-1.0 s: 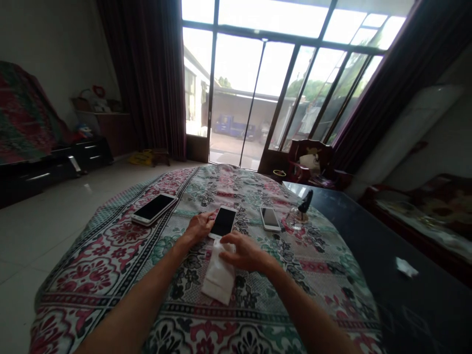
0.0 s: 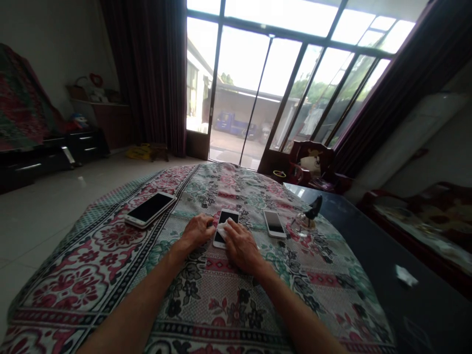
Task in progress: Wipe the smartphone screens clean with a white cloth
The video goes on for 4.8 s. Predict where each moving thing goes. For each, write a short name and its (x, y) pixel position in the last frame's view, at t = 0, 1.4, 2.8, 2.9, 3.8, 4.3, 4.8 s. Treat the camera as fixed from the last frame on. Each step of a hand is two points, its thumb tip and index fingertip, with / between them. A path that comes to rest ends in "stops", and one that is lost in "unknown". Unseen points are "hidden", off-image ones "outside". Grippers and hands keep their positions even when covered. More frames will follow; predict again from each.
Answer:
white cloth: (223, 230) (222, 232) (220, 214) (220, 214) (237, 214) (234, 222) (226, 218)
left hand: (213, 228)/(216, 227) (218, 245)/(213, 219) (218, 246)/(214, 221) (216, 245)/(214, 220) (216, 234)/(212, 219) stops
right hand: (227, 237)/(221, 229) (227, 242)/(218, 237) (221, 217)/(216, 216) (224, 216)/(219, 215) (236, 214)/(232, 212) (237, 226)/(230, 222) (229, 220)/(223, 217)

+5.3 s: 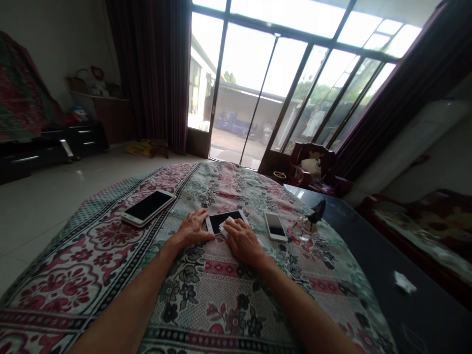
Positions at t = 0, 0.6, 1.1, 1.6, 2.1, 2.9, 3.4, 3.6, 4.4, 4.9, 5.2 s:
white smartphone: (226, 220) (226, 227) (231, 228) (232, 229) (231, 228) (230, 224) stops
white cloth: (225, 227) (219, 221) (219, 229) (213, 221) (219, 235) (238, 219) (215, 221) (217, 223) (227, 225) (244, 225) (222, 223)
right hand: (229, 234)/(221, 227) (221, 225)/(215, 220) (219, 238)/(214, 229) (213, 228)/(209, 219) (222, 245)/(215, 235) (240, 223)/(236, 218) (216, 231)/(215, 221) (222, 229)/(219, 221) (220, 240)/(217, 234) (244, 230)/(242, 230) (222, 234)/(221, 228)

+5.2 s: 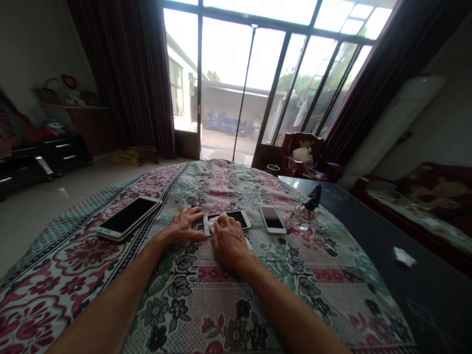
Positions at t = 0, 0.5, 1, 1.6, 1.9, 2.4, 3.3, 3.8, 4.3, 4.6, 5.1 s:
white cloth: (215, 223) (239, 215) (231, 211) (214, 218) (240, 227) (222, 217) (223, 212) (235, 211) (229, 209) (215, 210) (207, 212)
left hand: (205, 237)/(205, 216) (205, 235)/(205, 215) (208, 231)/(207, 213) (206, 229)/(205, 213) stops
right hand: (215, 235)/(213, 229) (240, 220)/(238, 218) (229, 219)/(228, 215) (212, 229)/(210, 228) (241, 225)/(239, 228) (216, 236)/(211, 229) (222, 226)/(217, 217) (236, 219)/(231, 215) (228, 219)/(224, 212) (217, 219)/(214, 218) (212, 221)/(206, 216)

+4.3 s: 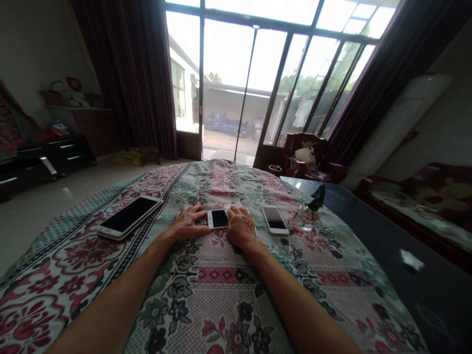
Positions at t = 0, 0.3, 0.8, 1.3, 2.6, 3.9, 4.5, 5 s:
white cloth: (231, 208) (216, 210) (209, 212) (209, 227) (214, 220) (234, 213) (217, 213) (237, 207)
right hand: (230, 219)/(226, 212) (218, 219)/(215, 217) (214, 221)/(208, 215) (215, 231)/(209, 233) (221, 231)/(208, 230) (238, 224)/(229, 227) (216, 228)/(208, 222) (233, 216)/(235, 206)

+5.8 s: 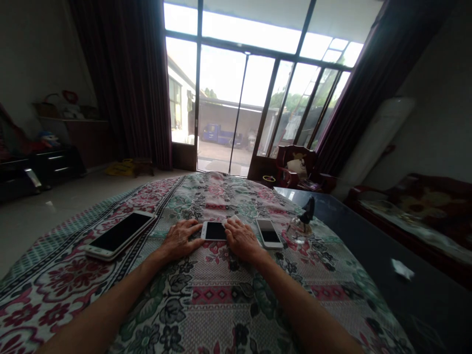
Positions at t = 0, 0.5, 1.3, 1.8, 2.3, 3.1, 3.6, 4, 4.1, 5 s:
white cloth: (228, 222) (225, 218) (219, 225) (230, 229) (218, 228) (237, 227) (224, 222) (209, 223) (216, 223) (206, 221)
right hand: (226, 230)/(222, 224) (212, 233)/(217, 220) (215, 236)/(211, 229) (233, 232)/(230, 223) (218, 242)/(213, 234) (239, 236)/(235, 231) (225, 233)/(223, 225) (209, 233)/(207, 225) (215, 232)/(213, 226) (204, 234)/(199, 226)

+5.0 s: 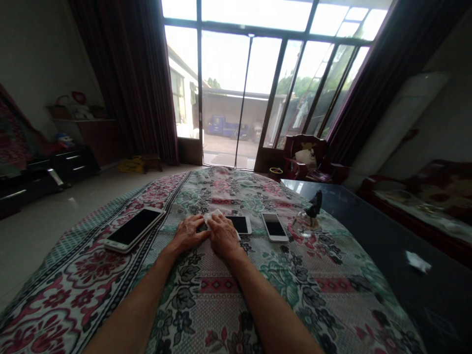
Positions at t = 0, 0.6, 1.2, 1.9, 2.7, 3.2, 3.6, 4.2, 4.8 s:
white cloth: (212, 216) (237, 215) (214, 223) (239, 224) (235, 219) (240, 214) (215, 219) (242, 218) (238, 220)
right hand: (211, 228)/(206, 221) (239, 222)/(235, 219) (215, 233)/(211, 226) (238, 237)/(232, 226) (237, 229)/(231, 223) (238, 224)/(234, 221) (209, 234)/(206, 227) (239, 224)/(238, 230) (237, 224)/(236, 232)

